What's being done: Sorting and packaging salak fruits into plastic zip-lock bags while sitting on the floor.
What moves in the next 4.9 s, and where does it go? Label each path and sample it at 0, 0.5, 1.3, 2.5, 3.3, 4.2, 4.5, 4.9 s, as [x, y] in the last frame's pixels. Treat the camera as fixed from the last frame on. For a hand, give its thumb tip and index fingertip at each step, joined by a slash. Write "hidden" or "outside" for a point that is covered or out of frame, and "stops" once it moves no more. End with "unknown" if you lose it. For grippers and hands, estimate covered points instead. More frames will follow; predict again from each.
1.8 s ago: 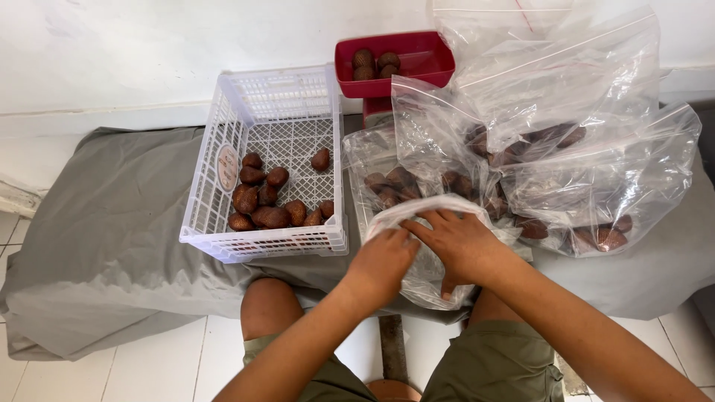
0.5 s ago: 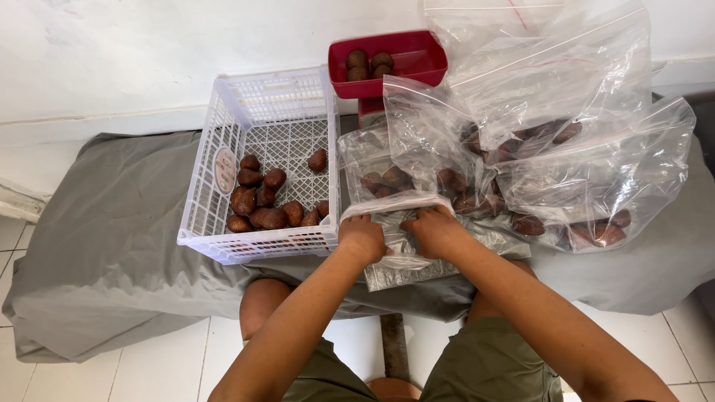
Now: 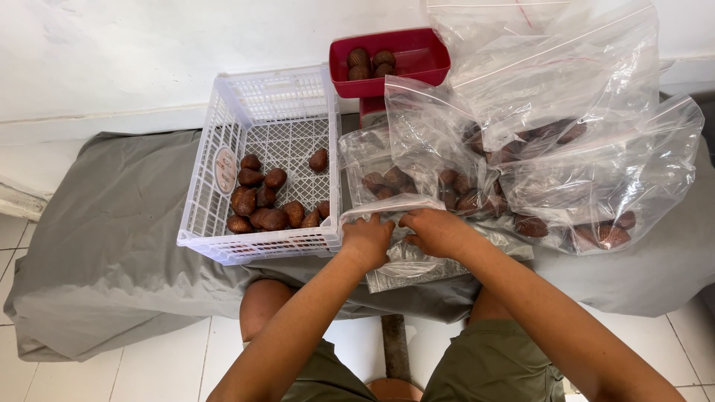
clear zip-lock bag with rolled rim: [400, 238] [398, 235] [401, 236] [343, 230] stops
brown salak fruit: [273, 220] [273, 220] [273, 220] [273, 220] [278, 222] [269, 200] [262, 186] [346, 155]
left hand: [383, 259]/[387, 227] [384, 259]/[377, 239] [385, 256]/[392, 210] [259, 207]/[260, 217] [267, 226]/[267, 229] [264, 196]/[263, 203] [244, 179]/[249, 183] [252, 187]/[254, 185]
right hand: [409, 242]/[406, 229] [414, 253]/[411, 243] [420, 259]/[405, 213] [266, 201]/[264, 183] [285, 237]/[289, 212] [266, 211]/[267, 193] [255, 186]/[262, 177] [347, 146]/[340, 143]

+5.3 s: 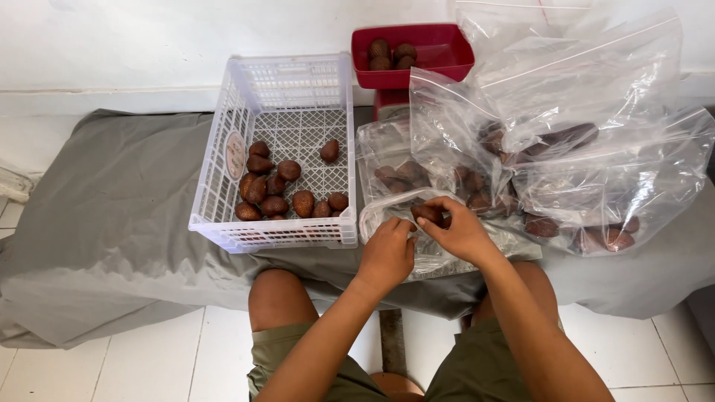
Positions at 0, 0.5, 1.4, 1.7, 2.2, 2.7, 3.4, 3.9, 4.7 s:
brown salak fruit: [427, 213] [432, 218] [430, 219] [433, 220] [439, 221] stops
brown salak fruit: [303, 203] [303, 203] [303, 203] [303, 203] [303, 203] [306, 208] [296, 198] [288, 188] [271, 162]
left hand: [411, 239]/[413, 233] [421, 255]/[416, 205] [422, 246]/[422, 217] [380, 226]/[391, 194] [286, 198]/[288, 191] [285, 214]/[295, 211] [281, 206]/[291, 203] [269, 181]/[275, 182] [268, 174]/[254, 155]
right hand: [422, 220]/[428, 207] [440, 232]/[442, 216] [433, 227]/[433, 225] [404, 212]/[402, 209] [292, 192]/[288, 184] [305, 222]/[306, 194] [296, 208]/[301, 195] [298, 186]/[294, 177] [275, 166]/[281, 169]

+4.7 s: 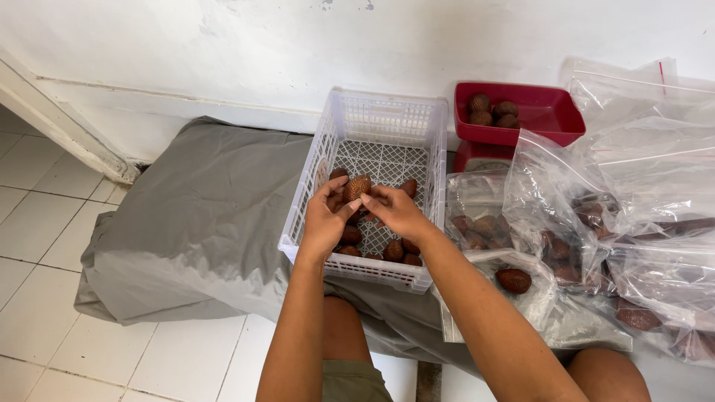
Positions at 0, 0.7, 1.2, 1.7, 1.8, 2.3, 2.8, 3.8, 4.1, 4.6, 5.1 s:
brown salak fruit: [357, 189] [411, 197] [514, 276] [488, 264] stops
left hand: [359, 201]/[346, 181] [413, 217]/[398, 188] [509, 302]/[514, 289] [490, 304]/[478, 269] [490, 305]/[478, 269] [501, 305]/[492, 267] [430, 238]/[429, 207] [347, 232]/[348, 239] [352, 231]/[347, 237] [365, 242]/[366, 237] [357, 241]/[360, 241]
right hand: [363, 194]/[363, 196] [413, 206]/[410, 184] [521, 280]/[529, 269] [507, 283]/[506, 263] [508, 286]/[504, 268] [509, 286]/[499, 270] [467, 228]/[463, 201] [370, 244]/[370, 223] [381, 254]/[376, 225] [385, 261]/[385, 239] [380, 265]/[379, 245]

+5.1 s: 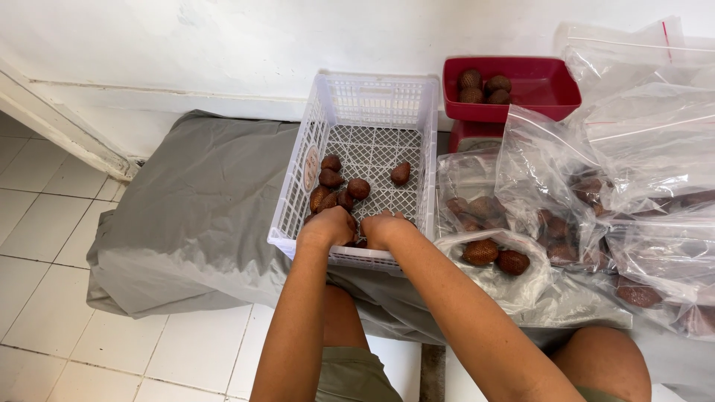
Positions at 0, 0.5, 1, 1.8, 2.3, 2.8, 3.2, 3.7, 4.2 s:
clear zip-lock bag with rolled rim: [503, 270] [503, 270] [503, 270] [503, 270] [503, 270] [503, 270] [503, 270] [486, 284] [486, 284]
brown salak fruit: hidden [357, 231] [359, 198] [355, 192] [396, 169] [489, 246] [459, 261] stops
left hand: [348, 235]/[352, 235] [350, 223]/[349, 229] [351, 187]/[355, 205] [343, 185]/[349, 200] [316, 181]/[325, 191] [483, 301]/[485, 282] [457, 321]/[454, 304] [467, 319]/[459, 283] [477, 323]/[467, 296]
right hand: [374, 258]/[373, 238] [357, 248]/[362, 227] [362, 183]/[365, 188] [354, 188]/[355, 179] [395, 173]/[405, 155] [485, 254]/[504, 237] [462, 269]/[466, 251] [478, 271]/[472, 260] [494, 259]/[474, 250]

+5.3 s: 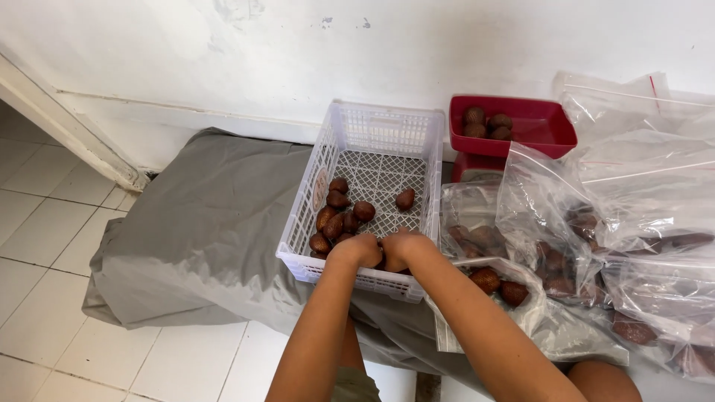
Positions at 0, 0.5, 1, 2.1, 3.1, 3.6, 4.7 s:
brown salak fruit: hidden hidden [381, 249] [373, 218] [381, 187] [393, 191] [478, 299]
left hand: [368, 254]/[369, 260] [371, 259]/[369, 265] [371, 258]/[372, 254] [371, 202]/[370, 206] [367, 193]/[364, 189] [381, 200]/[385, 197] [449, 321]/[455, 312]
right hand: [389, 275]/[395, 257] [395, 275]/[394, 261] [390, 277]/[392, 268] [369, 211]/[378, 209] [390, 194]/[396, 170] [386, 187]/[383, 180] [479, 312]/[482, 285]

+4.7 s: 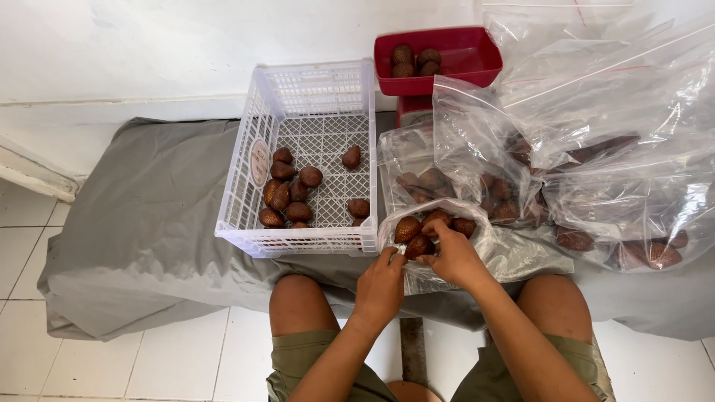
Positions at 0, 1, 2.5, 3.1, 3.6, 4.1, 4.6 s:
left hand: [398, 273]/[402, 262] [316, 183]/[311, 171] [312, 207]/[306, 202] [306, 218]/[311, 215] [303, 221]/[309, 219] [303, 219]/[308, 211] [301, 223]/[305, 224]
right hand: [425, 258]/[425, 231] [349, 184]/[350, 176] [330, 228]/[336, 221] [339, 246]/[341, 232] [341, 247]/[344, 231] [322, 247]/[323, 225] [318, 246]/[325, 234]

